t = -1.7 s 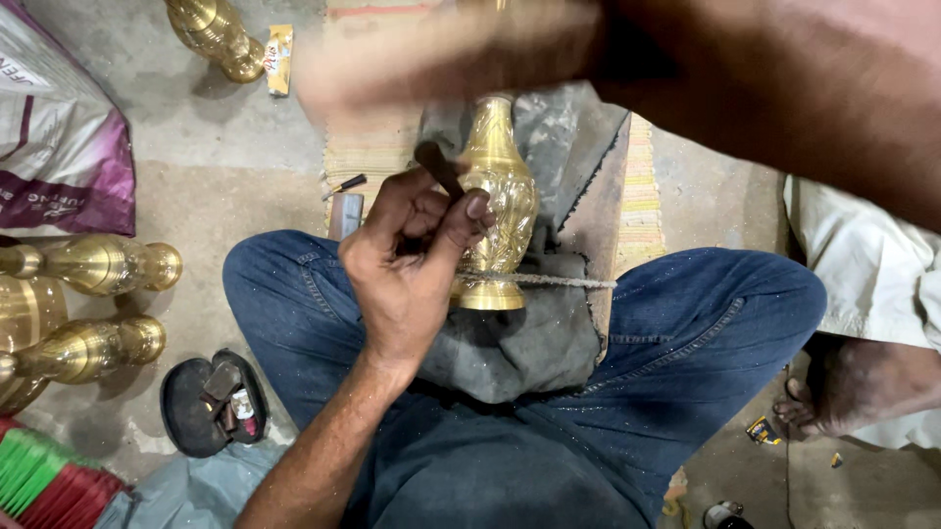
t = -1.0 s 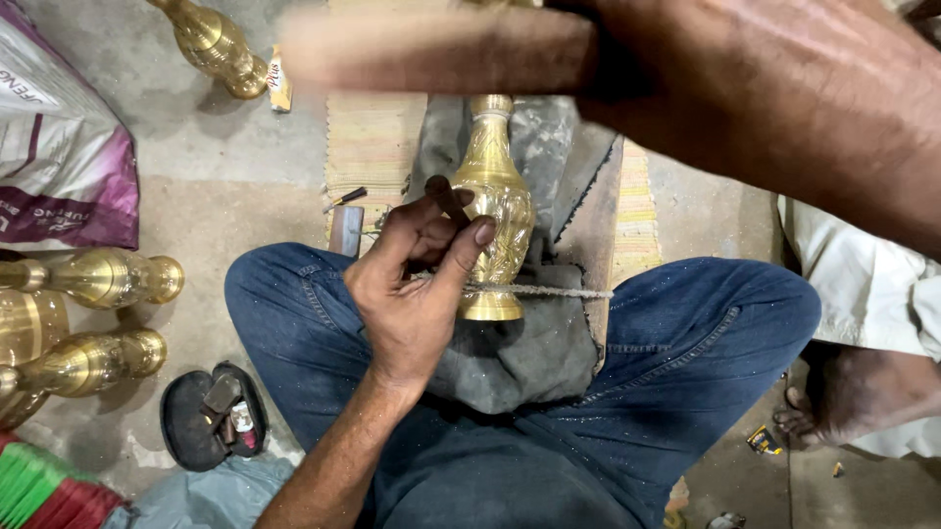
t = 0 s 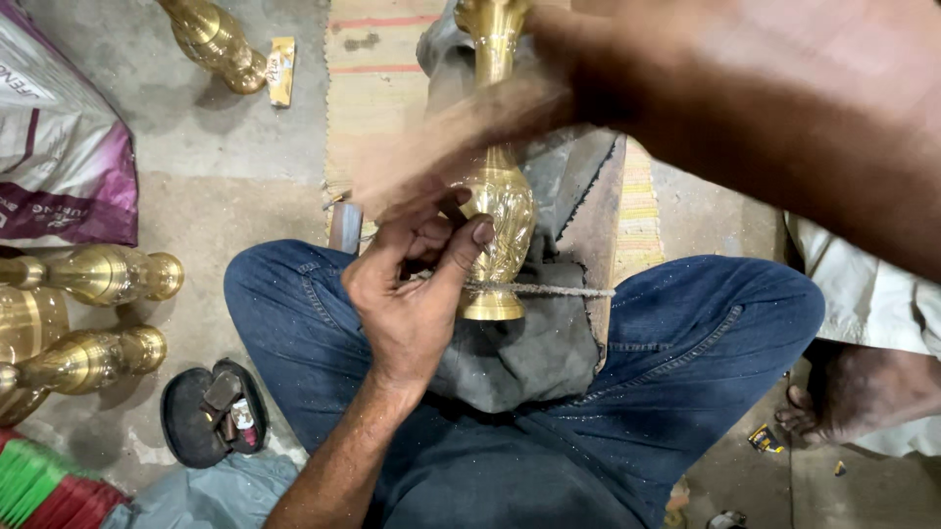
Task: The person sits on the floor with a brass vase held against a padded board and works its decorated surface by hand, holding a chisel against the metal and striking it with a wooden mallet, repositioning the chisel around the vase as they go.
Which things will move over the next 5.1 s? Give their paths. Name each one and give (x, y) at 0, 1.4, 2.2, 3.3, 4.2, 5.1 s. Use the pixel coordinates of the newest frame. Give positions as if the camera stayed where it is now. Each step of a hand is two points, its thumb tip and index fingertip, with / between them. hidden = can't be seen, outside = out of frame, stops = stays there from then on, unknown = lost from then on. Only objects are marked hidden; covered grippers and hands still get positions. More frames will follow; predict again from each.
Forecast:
wooden mallet: (485, 135) (442, 101) hidden (469, 127) hidden (612, 161)
metal chisel: (456, 217) (438, 204) (443, 215) (447, 219) (430, 225) (514, 223)
left hand: (477, 230)/(451, 200) (466, 224)/(449, 205) (461, 227)/(445, 197) (462, 230)/(438, 213) (462, 230)/(446, 224) (516, 246)/(517, 204)
right hand: (579, 88)/(584, 47) (555, 69)/(564, 36) unknown

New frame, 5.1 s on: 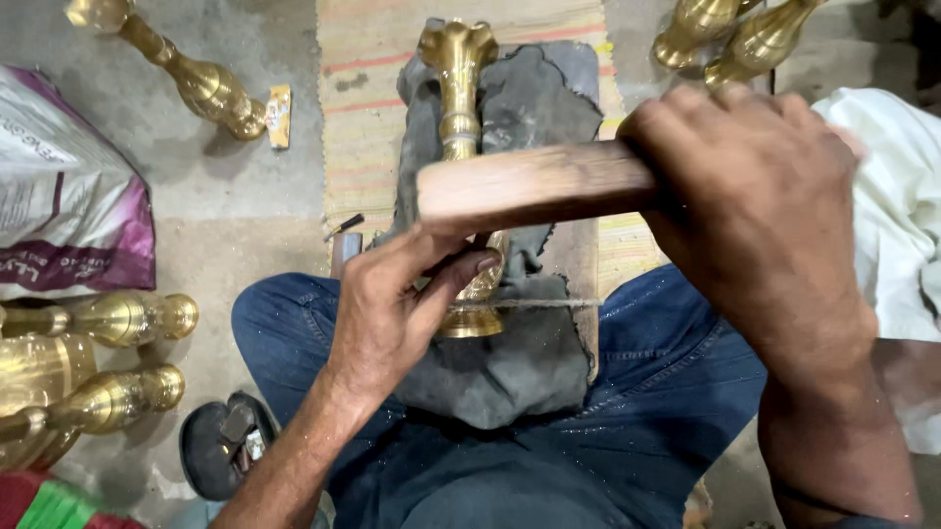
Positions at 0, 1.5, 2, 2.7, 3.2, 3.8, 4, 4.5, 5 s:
wooden mallet: (559, 182) (481, 161) (527, 66) (591, 115) (586, 107) (775, 13) (603, 100) (613, 62) (653, 44)
metal chisel: (479, 244) (388, 213) (482, 154) (505, 189) (508, 186) (511, 182) stops
engraved brass vase: (470, 238) (461, 220) (506, 224) stops
left hand: (483, 265)/(480, 227) (405, 224)/(400, 207) (499, 191)/(488, 145) (508, 221)/(503, 171) (510, 220)/(499, 177) (514, 215)/(507, 160) stops
right hand: (629, 175)/(649, 140) (479, 218)/(505, 152) (558, 129)/(565, 51) (617, 110)/(639, 79) (622, 128)/(641, 88) (629, 92)/(663, 81) (623, 120)/(647, 80) (607, 134)/(635, 86) (622, 88)/(650, 58)

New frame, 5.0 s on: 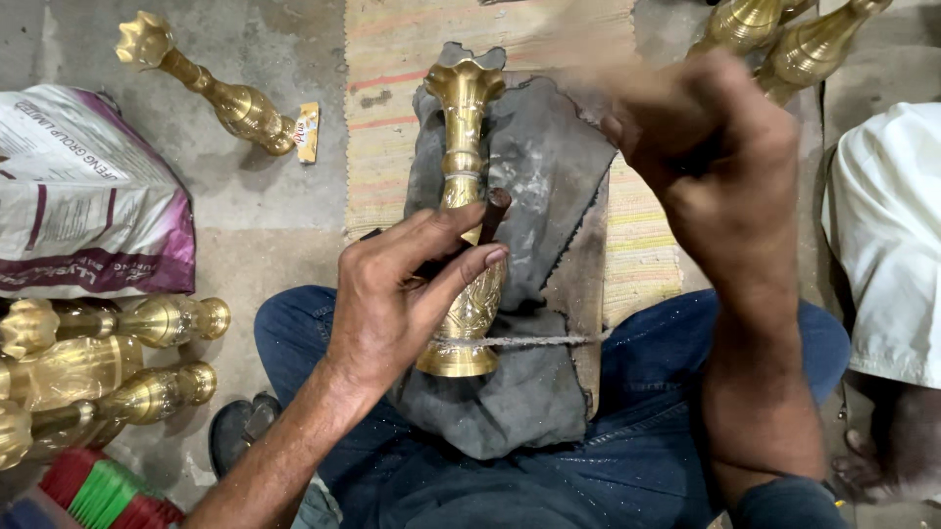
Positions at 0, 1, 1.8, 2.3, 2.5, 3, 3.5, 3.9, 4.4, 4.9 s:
wooden mallet: (640, 91) (563, 157) (624, 85) (556, 158) (548, 162) (676, 84) (604, 113) (564, 149) (608, 109) (564, 147)
metal chisel: (490, 225) (494, 228) (493, 220) (492, 224) (493, 225) (491, 220) (496, 215) (496, 218) (483, 205) (495, 212)
left hand: (495, 262)/(485, 212) (495, 261)/(486, 216) (495, 256)/(483, 211) (497, 257)/(487, 213) (497, 260)/(489, 217) (496, 254)/(484, 205) (498, 253)/(486, 208) (499, 256)/(492, 209) (488, 244)/(474, 198) (496, 248)/(482, 207)
right hand: (608, 135)/(637, 106) (589, 172)/(623, 148) (599, 157)/(627, 137) (596, 170)/(619, 138) (583, 163)/(613, 142) (605, 125)/(646, 109) (601, 160)/(631, 130) (594, 170)/(614, 135) (608, 141)/(646, 122) (606, 171)/(629, 130)

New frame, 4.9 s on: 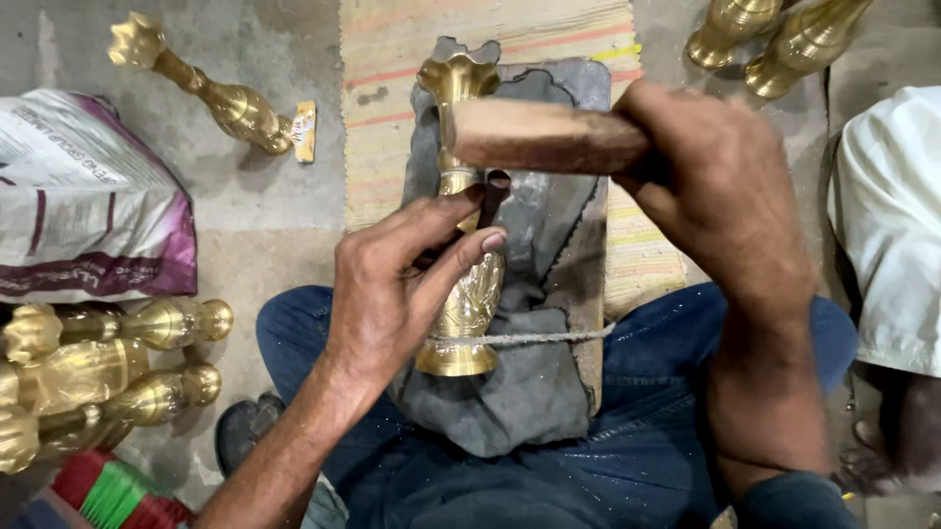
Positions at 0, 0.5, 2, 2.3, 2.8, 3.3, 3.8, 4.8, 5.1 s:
wooden mallet: (559, 140) (591, 101) (547, 72) (512, 80) (507, 97) (520, 84) (538, 47) (562, 71) (537, 75)
metal chisel: (490, 207) (489, 207) (452, 172) (446, 171) (451, 170) (455, 169) (460, 172) stops
left hand: (492, 244)/(477, 203) (493, 243)/(479, 196) (465, 206)/(463, 166) (462, 205)/(462, 169) (461, 204)/(458, 167) (464, 205)/(459, 171) (467, 208)/(463, 172) (470, 210)/(470, 170) (468, 212)/(471, 170)
right hand: (603, 163)/(625, 120) (593, 156)/(628, 126) (557, 156)/(579, 97) (548, 132)/(551, 75) (543, 104)/(559, 75) (561, 108)/(564, 71) (573, 110)/(591, 71) (581, 109)/(600, 78) (578, 115)/(589, 72)

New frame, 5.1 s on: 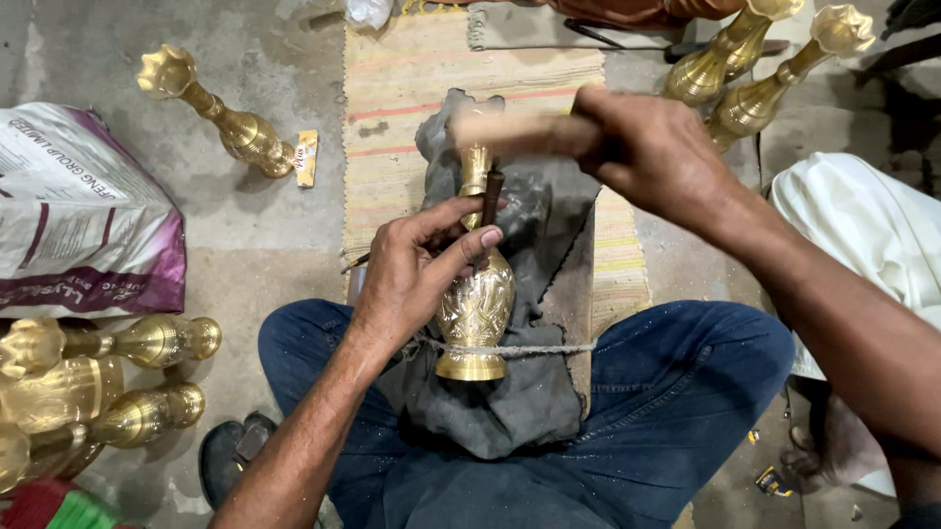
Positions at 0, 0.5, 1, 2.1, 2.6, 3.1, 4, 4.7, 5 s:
wooden mallet: (544, 135) (579, 87) (542, 154) (550, 154) (581, 95) (542, 154) (555, 127) (602, 91) (595, 106)
metal chisel: (490, 209) (491, 209) (489, 209) (486, 208) (483, 219) (490, 222) (457, 203) (486, 205) (488, 204)
left hand: (493, 241)/(493, 207) (492, 240)/(494, 204) (490, 234)/(492, 203) (491, 236)/(494, 206) (485, 252)/(486, 217) (492, 252)/(492, 226) (467, 216)/(467, 185) (492, 236)/(499, 210) (493, 235)/(501, 209)
right hand: (575, 168)/(585, 136) (584, 166)/(604, 137) (584, 177)/(596, 152) (591, 182)/(597, 151) (572, 155)/(589, 123) (579, 168)/(591, 144) (575, 178)/(588, 151) (573, 159)/(585, 137) (578, 176)/(594, 166)

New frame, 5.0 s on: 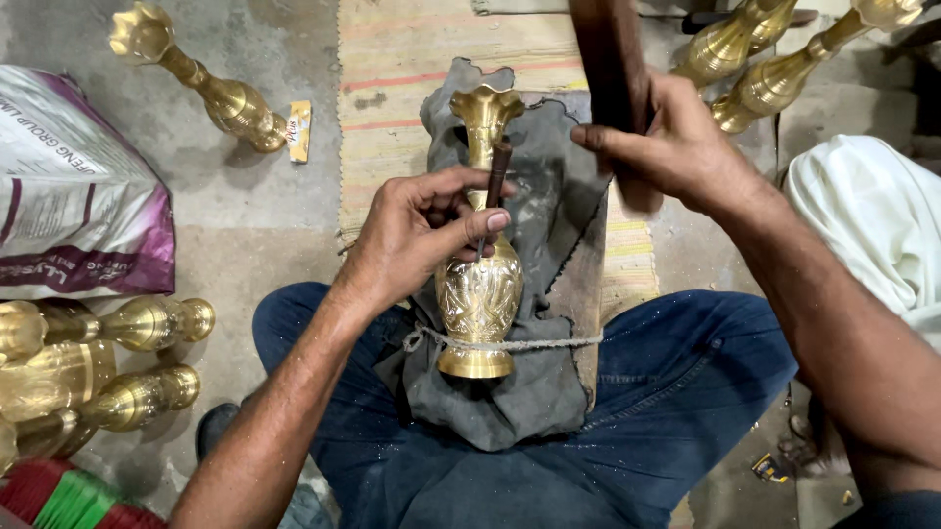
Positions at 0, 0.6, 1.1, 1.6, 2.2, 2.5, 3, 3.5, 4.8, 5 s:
wooden mallet: (613, 76) (571, 108) (576, 97) (614, 62) (623, 87) (563, 135) (545, 125) (503, 187) stops
metal chisel: (496, 185) (497, 185) (497, 181) (505, 187) (507, 186) (509, 187) (498, 190) (371, 243) (391, 277) (391, 281)
left hand: (500, 220)/(508, 190) (502, 222)/(511, 188) (504, 220)/(512, 186) (512, 222)/(513, 188) (512, 218)/(511, 188) (512, 219)/(515, 186) (501, 210)/(501, 181) (391, 252)/(387, 227) (413, 291)/(406, 257) (413, 296)/(406, 262)
right hand: (591, 154)/(608, 143) (585, 157)/(601, 123) (590, 156)/(608, 122) (593, 127)/(611, 105) (589, 155)/(611, 137) (589, 163)/(602, 148) (563, 189)/(573, 137) (488, 280)/(508, 183) (486, 275)/(510, 196) (487, 273)/(510, 197)

